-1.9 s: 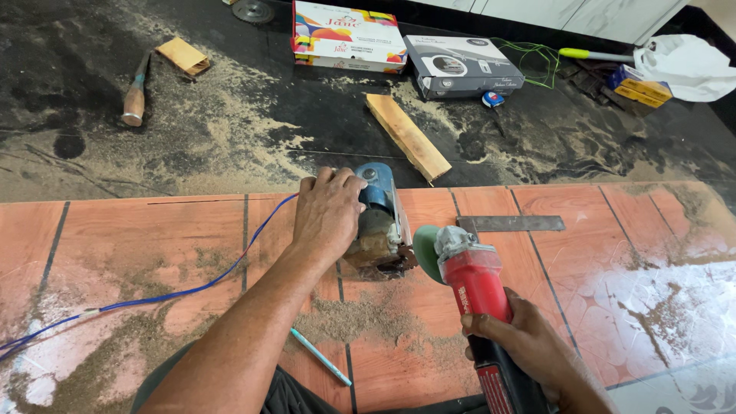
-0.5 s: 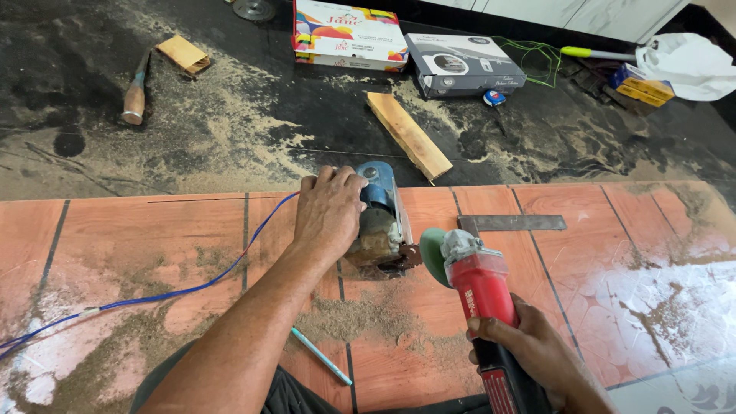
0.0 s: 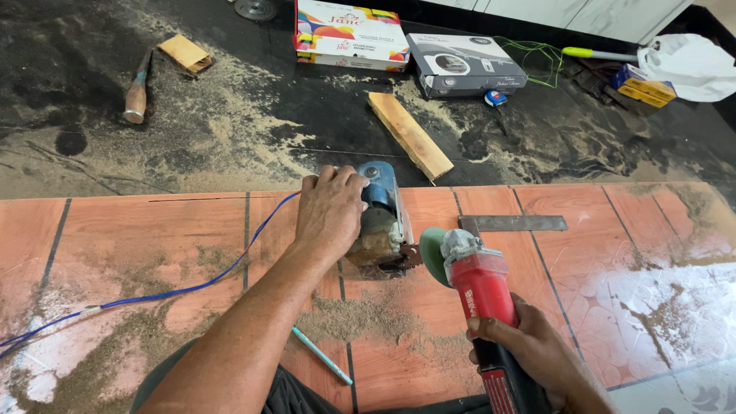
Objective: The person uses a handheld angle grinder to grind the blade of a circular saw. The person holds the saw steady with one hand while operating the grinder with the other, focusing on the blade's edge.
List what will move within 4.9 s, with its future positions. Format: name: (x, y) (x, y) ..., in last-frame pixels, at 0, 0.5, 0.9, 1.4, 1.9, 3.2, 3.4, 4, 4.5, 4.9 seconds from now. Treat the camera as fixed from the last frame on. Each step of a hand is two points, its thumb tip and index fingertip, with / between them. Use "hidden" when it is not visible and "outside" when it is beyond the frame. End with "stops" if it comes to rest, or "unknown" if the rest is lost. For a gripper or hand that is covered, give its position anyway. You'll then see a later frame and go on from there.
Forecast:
red angle grinder: (485, 297) (505, 291) (494, 297) (489, 301) (490, 300) (504, 294) (495, 299) stops
right hand: (471, 317)/(477, 314) (491, 309)/(493, 307) (478, 310)/(484, 313) (474, 315)/(482, 319) (479, 318)/(484, 319) (498, 309)/(497, 316) (489, 314)/(489, 322) stops

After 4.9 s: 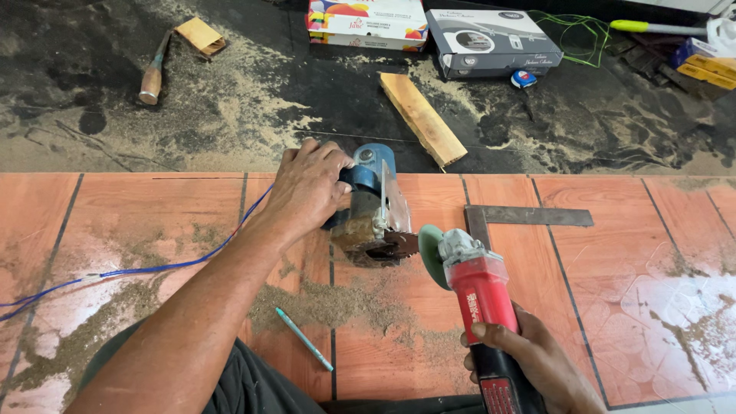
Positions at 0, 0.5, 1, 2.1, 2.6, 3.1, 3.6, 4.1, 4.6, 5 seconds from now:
red angle grinder: (485, 300) (494, 303) (488, 305) (494, 301) (506, 299) (509, 297) (510, 297) (507, 298) (507, 298) (502, 303)
blue circular saw: (362, 207) (363, 206) (363, 207) (362, 206) (363, 206) (364, 205) (365, 204) (362, 206) (364, 206) (377, 211)
left hand: (348, 190)/(347, 167) (348, 191)/(347, 167) (348, 191)/(347, 166) (347, 190)/(346, 166) (404, 238)/(405, 217) (398, 222)/(403, 221) (402, 222)/(405, 222) (404, 225)/(402, 226) (395, 225)/(401, 220) (369, 241)/(354, 179)
right hand: (473, 316)/(480, 322) (482, 316)/(487, 328) (477, 316)/(484, 328) (489, 319)/(488, 327) (506, 316)/(490, 326) (510, 316)/(491, 324) (509, 316)/(495, 325) (504, 316)/(495, 323) (504, 319)/(489, 323) (486, 317)/(490, 316)

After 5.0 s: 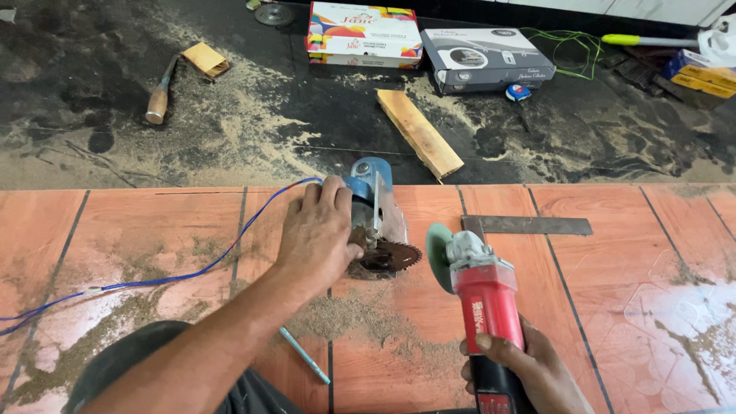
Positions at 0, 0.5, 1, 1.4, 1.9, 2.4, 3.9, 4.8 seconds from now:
red angle grinder: (491, 310) (472, 292) (468, 295) (466, 296) (495, 286) (469, 297) (492, 295) (471, 303)
left hand: (359, 250)/(343, 189) (350, 210)/(333, 171) (346, 200)/(342, 180) stops
right hand: (473, 324)/(480, 323) (450, 318)/(467, 312) (442, 317)/(465, 314) (441, 318)/(464, 315) (472, 312)/(484, 294) (448, 324)/(466, 311) (470, 313)/(486, 315) (447, 325)/(467, 319)

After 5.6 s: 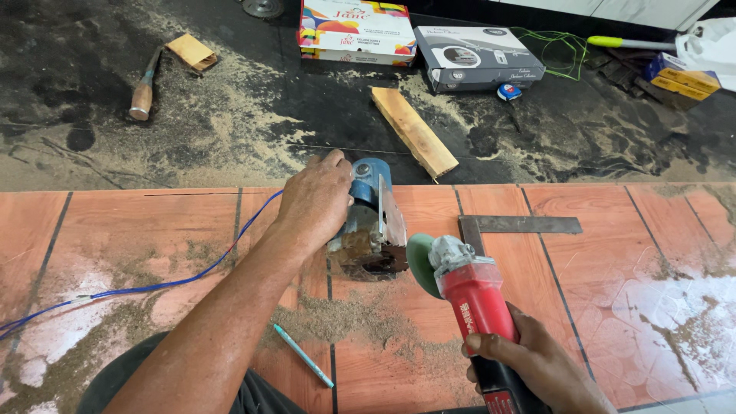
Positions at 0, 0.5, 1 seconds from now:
red angle grinder: (482, 307) (497, 302) (481, 312)
right hand: (462, 331)/(476, 326) (485, 327)/(494, 325) (464, 338)/(476, 332)

